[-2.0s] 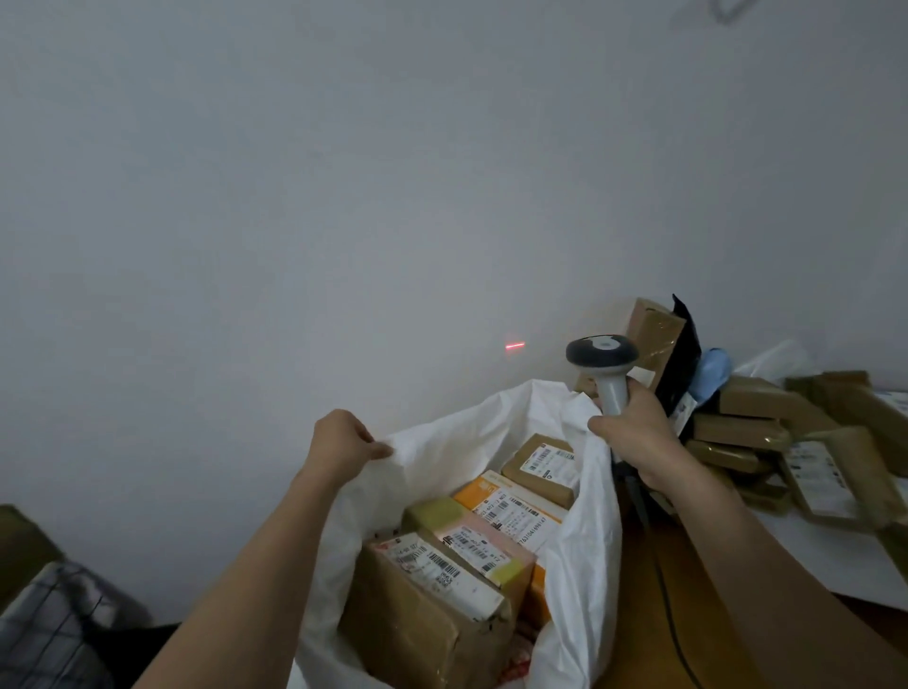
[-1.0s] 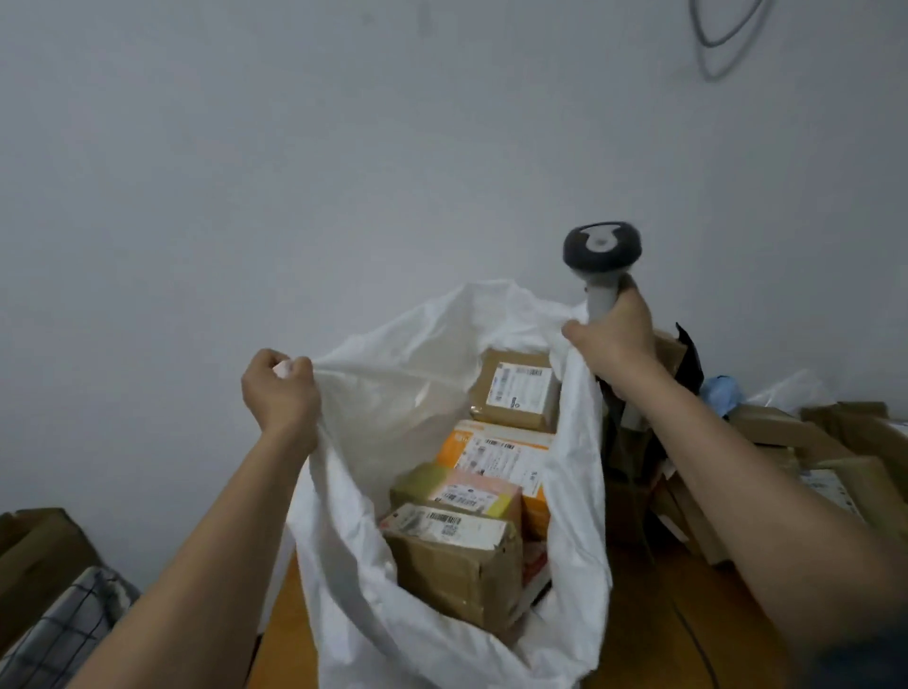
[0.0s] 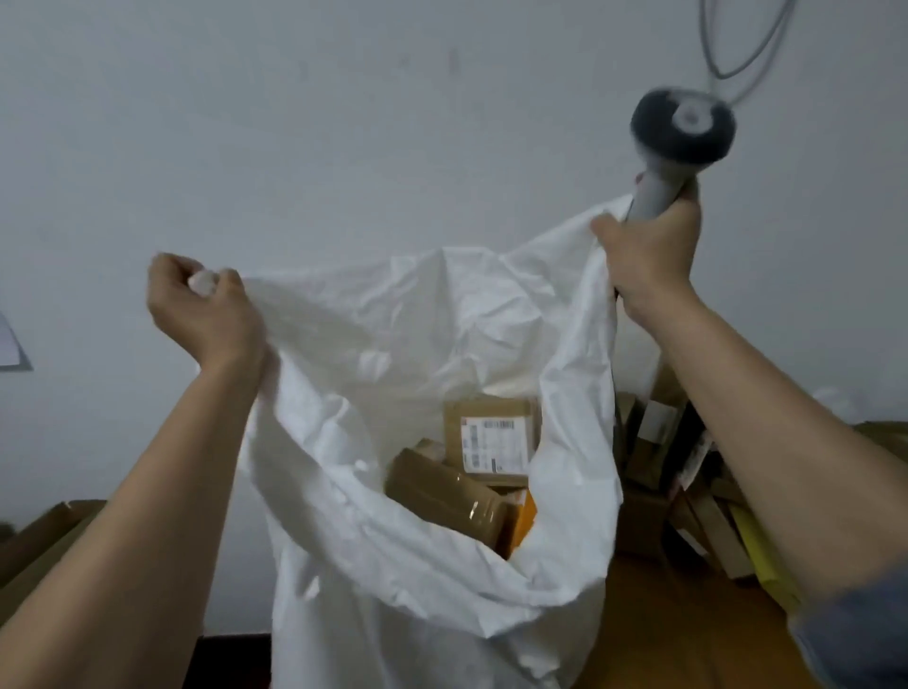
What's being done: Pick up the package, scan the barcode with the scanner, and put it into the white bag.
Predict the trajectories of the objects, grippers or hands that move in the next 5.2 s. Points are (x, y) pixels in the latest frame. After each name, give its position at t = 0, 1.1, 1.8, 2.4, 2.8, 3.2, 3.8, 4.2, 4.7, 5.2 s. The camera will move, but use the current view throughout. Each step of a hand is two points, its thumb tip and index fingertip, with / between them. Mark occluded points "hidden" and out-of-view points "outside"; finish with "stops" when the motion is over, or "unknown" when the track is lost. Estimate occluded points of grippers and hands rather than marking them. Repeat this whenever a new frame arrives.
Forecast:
large white bag: (433, 476) (453, 557) (462, 574) (430, 582) stops
gray barcode scanner: (672, 159) (677, 319) (853, 458) outside outside outside outside outside outside outside
flat yellow box: (763, 557) (763, 557) (763, 557) (763, 557) (763, 557) (763, 557) (766, 556) (787, 568) (893, 582) outside
left hand: (221, 286)/(205, 283) (297, 392)/(262, 398) (609, 586)/(590, 536) (821, 606)/(788, 580) outside (865, 607)/(826, 590) (791, 582)/(760, 581) (799, 594)/(788, 586) outside/(907, 623) outside/(874, 585)
right hand: (600, 217)/(646, 173) (625, 347)/(669, 327) (793, 466)/(819, 462) outside outside outside outside outside outside outside

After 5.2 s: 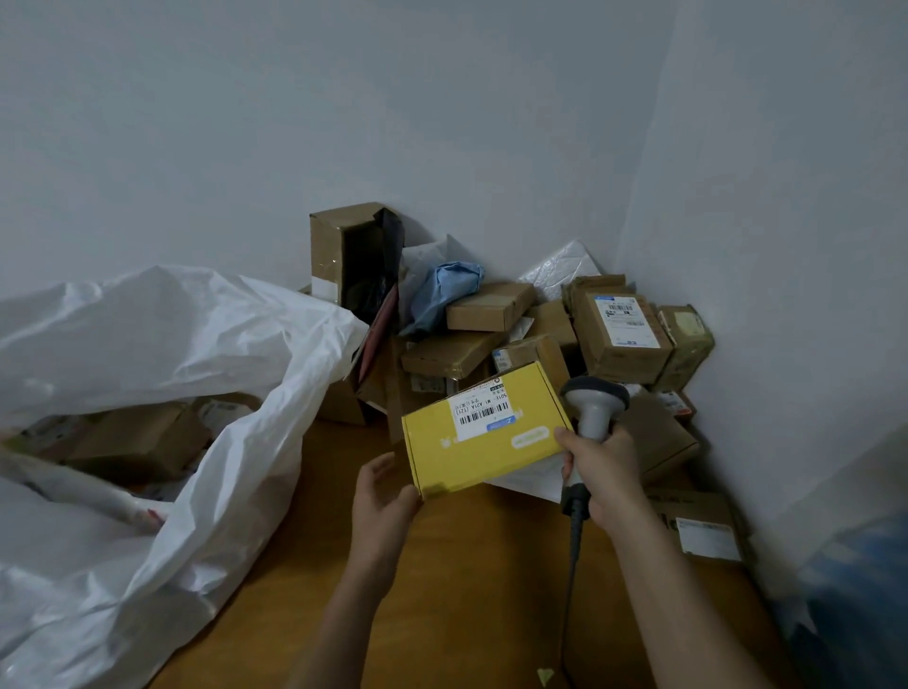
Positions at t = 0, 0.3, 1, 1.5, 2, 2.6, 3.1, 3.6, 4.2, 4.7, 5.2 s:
gray barcode scanner: (590, 423) (583, 407) (566, 409) (591, 390) (598, 385) (547, 341) (498, 346) (559, 328) (578, 327) (619, 348) (644, 352)
flat yellow box: (487, 429) (507, 448) (434, 410) (430, 403) (442, 395) (397, 324) (262, 442) stops
flat brown cardboard box: (451, 354) (451, 354) (451, 354) (451, 354) (451, 354) (451, 354) (451, 354) (447, 354) (453, 362) (492, 342) (532, 329)
left hand: (419, 486)/(399, 450) (454, 476)/(431, 411) (397, 455)/(388, 440) (398, 444)/(383, 434) (404, 438)/(397, 424) (340, 389)/(338, 368) (232, 379)/(258, 381) (454, 370)/(453, 380) (456, 361)/(443, 375) (482, 390)/(467, 368) (516, 406)/(519, 371)
right hand: (557, 430)/(574, 428) (545, 429)/(573, 404) (554, 387)/(544, 404) (574, 354)/(551, 390) (584, 348)/(562, 386) (542, 304)/(513, 330) (495, 312)/(471, 337) (558, 301)/(541, 318) (577, 302)/(559, 321) (605, 320)/(597, 342) (581, 360)/(633, 351)

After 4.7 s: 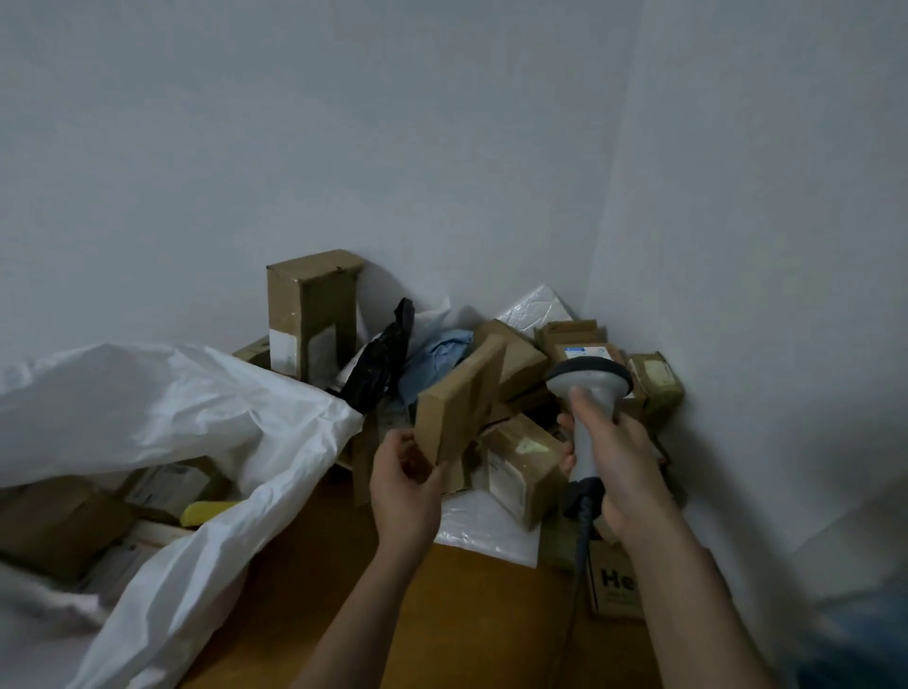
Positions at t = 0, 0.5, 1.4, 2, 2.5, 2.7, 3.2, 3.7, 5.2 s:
gray barcode scanner: (587, 415) (613, 421) (639, 452) (667, 456) (585, 440) (546, 437) (496, 438) (584, 409) (668, 417)
flat brown cardboard box: (460, 398) (501, 390) (458, 442) (472, 444) (443, 399) (295, 376) (119, 525) (197, 499) (197, 499)
small taped brown box: (522, 467) (522, 467) (522, 467) (522, 467) (522, 467) (522, 467) (522, 467) (522, 467) (508, 437)
left hand: (447, 457)/(430, 435) (482, 477)/(483, 442) (449, 486)/(440, 481) (458, 483)/(451, 479) (417, 455)/(408, 439) (307, 446)/(291, 446) (246, 439)/(174, 456) (489, 466)/(474, 445) (456, 424)/(464, 422)
right hand: (571, 387)/(565, 406) (548, 432)/(602, 416) (632, 422)/(607, 433) (657, 426)/(619, 452) (568, 402)/(539, 425) (534, 401)/(509, 420) (484, 404)/(465, 434) (577, 383)/(560, 404) (613, 401)/(638, 392)

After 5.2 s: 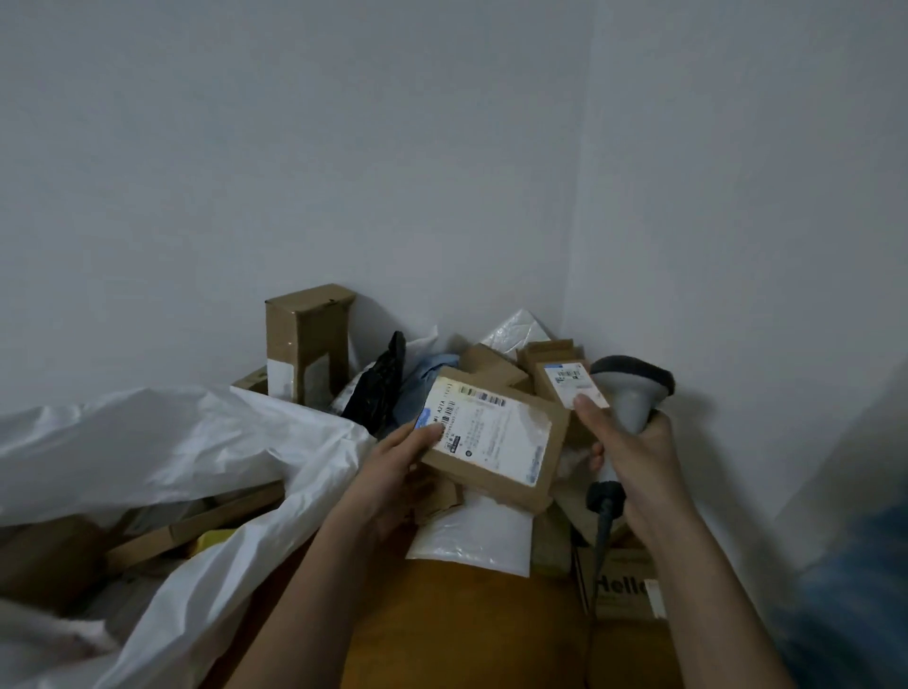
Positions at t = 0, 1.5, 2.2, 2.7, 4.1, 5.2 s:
gray barcode scanner: (626, 412) (590, 398) (482, 436) (524, 418) (586, 516) outside
small taped brown box: (490, 438) (441, 420) (152, 512) (59, 573) stops
black plastic mailer: (377, 386) (377, 386) (377, 386) (374, 377) (470, 585) outside
left hand: (443, 431)/(450, 430) (448, 451)/(408, 438) (192, 459)/(195, 500) (379, 418)/(362, 402) (544, 646)/(532, 622) outside
right hand: (577, 399)/(601, 394) (586, 352)/(548, 392) (470, 400)/(460, 425) (515, 387)/(504, 411) (580, 484)/(564, 509) outside

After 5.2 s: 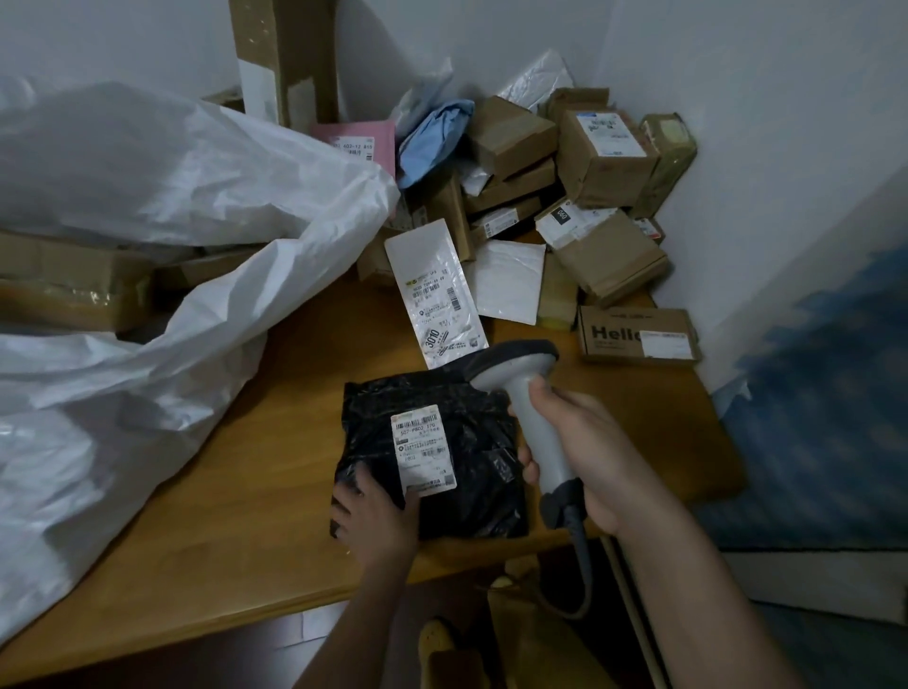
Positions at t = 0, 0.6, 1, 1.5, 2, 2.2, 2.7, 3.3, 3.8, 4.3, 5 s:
gray barcode scanner: (532, 409) (511, 439) (503, 440) (558, 406) (551, 374) (516, 363) (515, 282) (573, 190) (572, 205) (595, 171) (727, 31)
black plastic mailer: (430, 455) (436, 453) (443, 448) (441, 392) (450, 358) (444, 343) (207, 196) (83, 267) stops
narrow white envelope: (436, 294) (436, 294) (436, 294) (436, 294) (436, 294) (436, 294) (436, 294) (436, 294) (436, 302) (470, 245) (471, 160)
left hand: (417, 492)/(365, 471) (413, 482)/(370, 479) (400, 477)/(396, 478) (398, 436)/(392, 431) (397, 405)/(399, 399) (384, 393)/(386, 386) (142, 259)/(142, 265) (329, 207)/(323, 187) (445, 331)/(411, 328) (456, 266)/(460, 265) (457, 188)/(451, 182)
right hand: (525, 374)/(504, 400) (495, 399)/(477, 437) (489, 397)/(471, 442) (544, 353)/(517, 407) (545, 311)/(509, 373) (501, 296)/(471, 359) (515, 212)/(469, 267) (574, 141)/(541, 188) (570, 173)/(547, 205) (594, 138)/(570, 170) outside/(666, 54)

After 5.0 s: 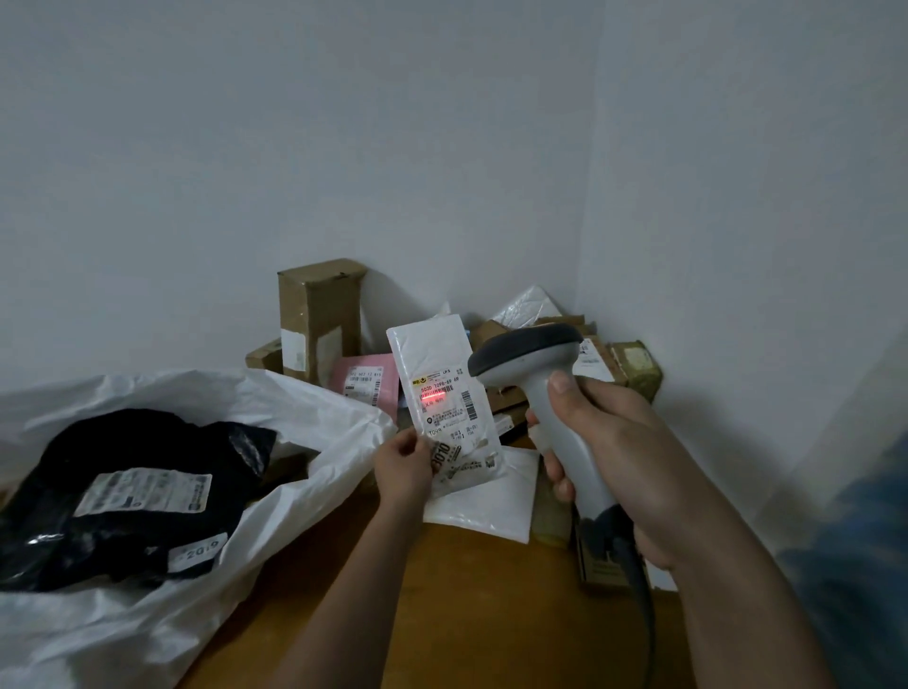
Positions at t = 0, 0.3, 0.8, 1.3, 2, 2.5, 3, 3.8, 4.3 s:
gray barcode scanner: (555, 405) (523, 402) (462, 404) (437, 427) (462, 343) (492, 334) (526, 334) (613, 484) outside
narrow white envelope: (445, 403) (434, 400) (405, 410) (163, 460) (174, 521) stops
large brown cardboard box: (319, 320) (319, 320) (319, 320) (319, 320) (319, 320) (323, 318) (302, 265) (478, 479) (404, 679)
left hand: (426, 435)/(425, 427) (415, 434)/(416, 424) (383, 440)/(386, 432) (216, 466)/(209, 461) (305, 394)/(275, 383) (313, 300)/(270, 271) (281, 247)/(241, 225) (439, 538)/(412, 487) outside
right hand: (548, 369)/(519, 412) (514, 366)/(492, 411) (449, 370)/(436, 409) (425, 389)/(411, 422) (456, 314)/(441, 342) (488, 309)/(474, 331) (524, 303)/(505, 330) (619, 445)/(588, 465) (519, 676)/outside

